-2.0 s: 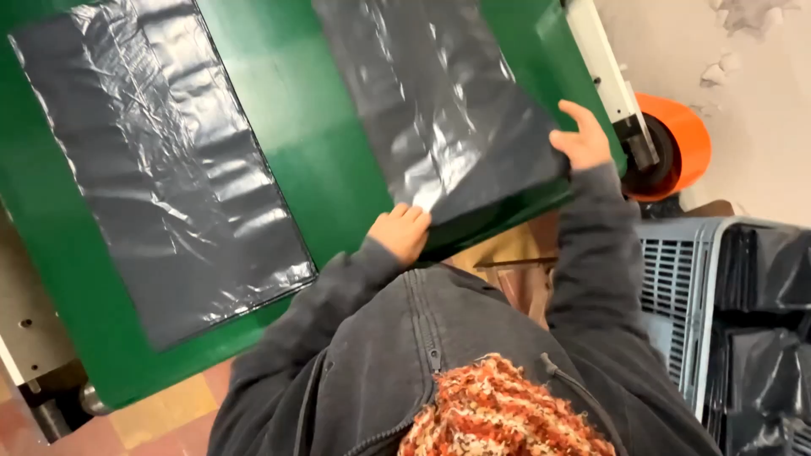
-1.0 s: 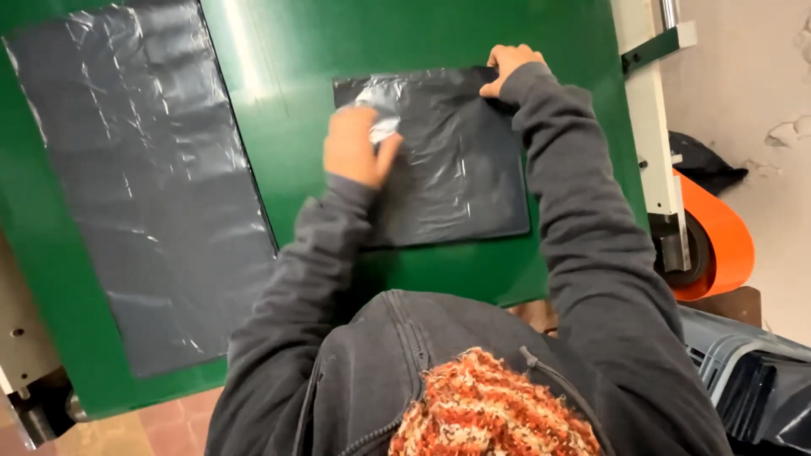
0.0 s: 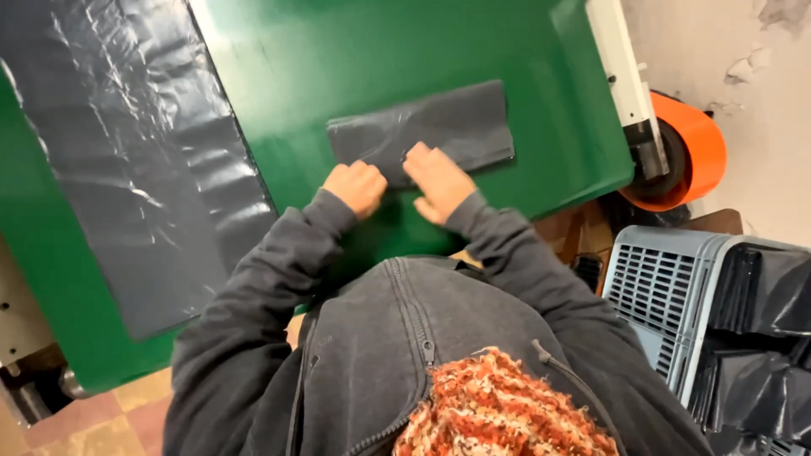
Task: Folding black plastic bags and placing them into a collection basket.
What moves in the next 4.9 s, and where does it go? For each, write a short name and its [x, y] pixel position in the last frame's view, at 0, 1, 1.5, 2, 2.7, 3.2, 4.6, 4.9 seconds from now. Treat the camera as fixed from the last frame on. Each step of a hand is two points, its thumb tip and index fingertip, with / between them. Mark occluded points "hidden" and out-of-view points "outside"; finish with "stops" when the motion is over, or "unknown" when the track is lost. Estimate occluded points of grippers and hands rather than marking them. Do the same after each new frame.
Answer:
black plastic bag: [133, 146] [133, 146] [113, 174] [156, 180] [187, 149] [177, 174] [236, 158] [278, 157]
left hand: [376, 195]/[374, 189] [311, 226]/[268, 203] [220, 266]/[203, 258] [149, 321]/[147, 309] [22, 118]/outside [30, 192]/[100, 164] [187, 153]/[157, 146] [226, 159]/[210, 154]
right hand: [421, 198]/[408, 164] [381, 190]/[376, 168] [228, 270]/[184, 241] [294, 250]/[290, 237] [180, 72]/[176, 39] [211, 172]/[189, 167] [259, 168]/[257, 170] [296, 165]/[327, 144]

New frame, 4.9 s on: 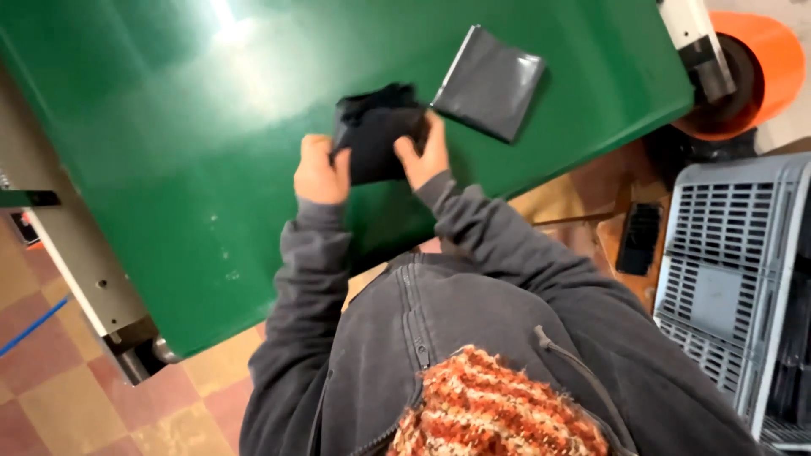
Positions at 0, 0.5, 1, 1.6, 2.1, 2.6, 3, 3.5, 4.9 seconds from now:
black plastic bag: [490, 84] [481, 61] [511, 105] outside hidden hidden hidden hidden hidden
black plastic bag: [378, 134] [493, 62] [518, 101] outside hidden hidden hidden hidden hidden
left hand: [345, 142]/[331, 140] [468, 35]/[438, 32] [500, 92]/[489, 71] [493, 184]/[496, 170] [447, 167]/[447, 159] [470, 131]/[464, 125] [459, 117]/[447, 100] [455, 140]/[434, 86] outside
right hand: [399, 139]/[425, 111] [516, 55]/[555, 21] [516, 80]/[522, 30] outside outside outside outside [538, 28]/[574, 6] outside

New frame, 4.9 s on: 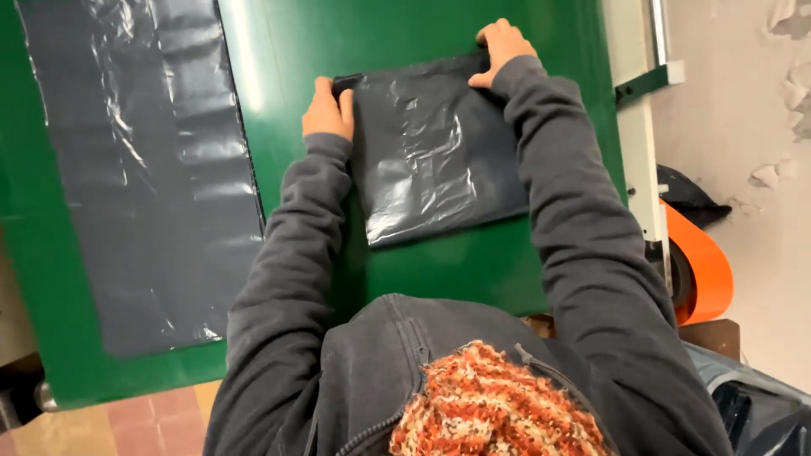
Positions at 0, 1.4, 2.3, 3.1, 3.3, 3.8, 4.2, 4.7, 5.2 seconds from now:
black plastic bag: [437, 149] [473, 210] [485, 214] [442, 204] stops
black plastic bag: [146, 171] [146, 171] [146, 171] [145, 238] [144, 239] [211, 195] [234, 178] [206, 185] [204, 216]
left hand: [350, 90]/[330, 80] [435, 251]/[415, 200] [455, 202]/[439, 196] [245, 302]/[231, 290] [230, 310]/[217, 299] [127, 208]/[121, 202] [128, 137]/[111, 135] [101, 169]/[167, 158] [190, 267]/[172, 251]
right hand: [471, 77]/[483, 33] [495, 193]/[519, 151] [515, 223]/[507, 215] [252, 311]/[223, 273] [247, 304]/[229, 286] [300, 170]/[297, 159] [250, 109]/[248, 81] [248, 165]/[232, 158] [275, 230]/[255, 216]

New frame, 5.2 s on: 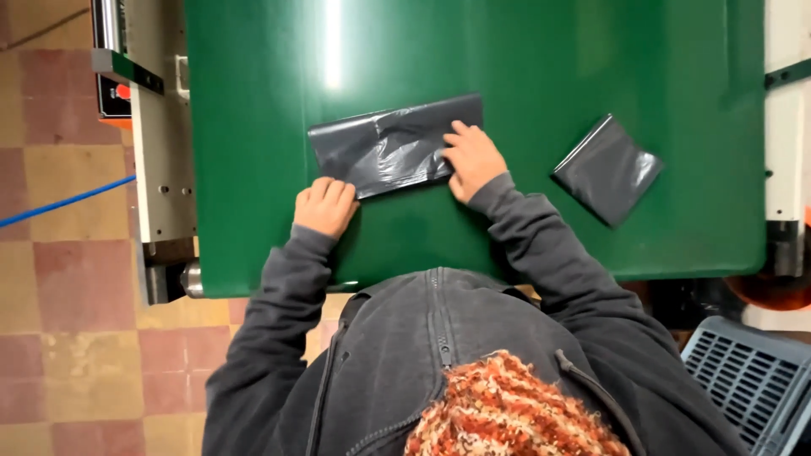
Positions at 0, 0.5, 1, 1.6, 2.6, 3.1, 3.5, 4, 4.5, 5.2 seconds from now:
black plastic bag: [607, 170] [607, 170] [607, 170] [627, 182] outside hidden hidden hidden hidden hidden
black plastic bag: [395, 146] [426, 181] [524, 194] [630, 183] outside hidden hidden hidden hidden hidden
black plastic bag: hidden hidden hidden hidden hidden hidden outside outside [769, 93] outside
left hand: [356, 203]/[346, 182] [396, 163]/[390, 181] [504, 186]/[492, 178] [615, 162]/[591, 150] [662, 285]/[671, 271] [627, 261]/[624, 250] [644, 240]/[619, 246] [627, 226]/[612, 228] [646, 232]/[661, 188] [632, 239]/[639, 229]
right hand: [452, 172]/[439, 153] [447, 207]/[444, 198] [540, 196]/[551, 186] [650, 180]/[686, 164] outside outside unknown

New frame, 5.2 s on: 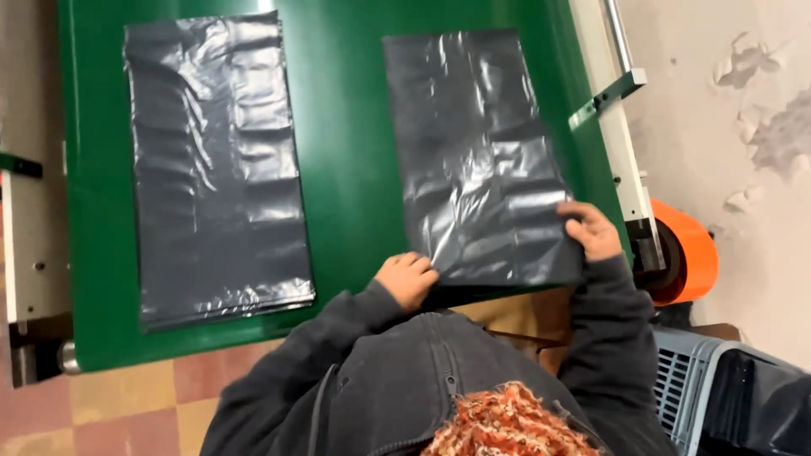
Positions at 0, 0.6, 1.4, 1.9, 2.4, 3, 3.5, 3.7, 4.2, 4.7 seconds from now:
black plastic bag: [479, 158] [453, 137] [457, 159] [488, 169] [485, 189] [482, 192] [459, 191] stops
black plastic bag: [218, 167] [218, 167] [218, 167] [218, 167] [218, 167] [218, 167] [218, 167] [177, 221] [201, 239] [277, 142]
left hand: [428, 290]/[432, 280] [365, 102]/[356, 96] [340, 157]/[392, 153] [451, 190]/[444, 152] [434, 253]/[432, 247] [455, 181]/[441, 178] [296, 297]/[267, 263] [274, 282]/[261, 267] [200, 332]/[193, 317] [189, 103]/[182, 101]
right hand: [571, 227]/[571, 209] [506, 82]/[520, 73] [506, 173]/[500, 164] [444, 179]/[450, 141] [456, 256]/[453, 216] [505, 204]/[502, 204] [321, 292]/[301, 249] [280, 296]/[259, 253] [314, 278]/[307, 271] [338, 94]/[339, 84]

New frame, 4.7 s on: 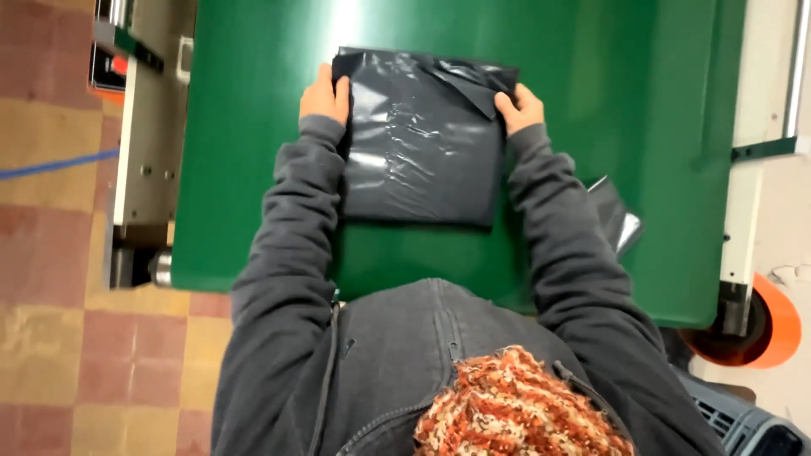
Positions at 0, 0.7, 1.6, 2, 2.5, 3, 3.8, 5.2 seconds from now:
black plastic bag: [615, 215] [615, 215] [615, 215] [615, 215] [615, 215] [583, 218] outside hidden
black plastic bag: [422, 139] [409, 150] [439, 238] [445, 209] [581, 227] [614, 226] outside hidden
left hand: [346, 81]/[338, 77] [313, 111]/[368, 124] [388, 225]/[390, 237] [408, 190]/[390, 180] [527, 212]/[517, 199] [569, 199]/[554, 180] [635, 319]/[652, 306] [556, 299]/[562, 260]
right hand: [495, 100]/[496, 88] [461, 135]/[459, 121] [415, 283]/[402, 273] [444, 230]/[443, 224] [551, 221]/[579, 218] [602, 223]/[644, 213] outside [638, 248]/[686, 242]

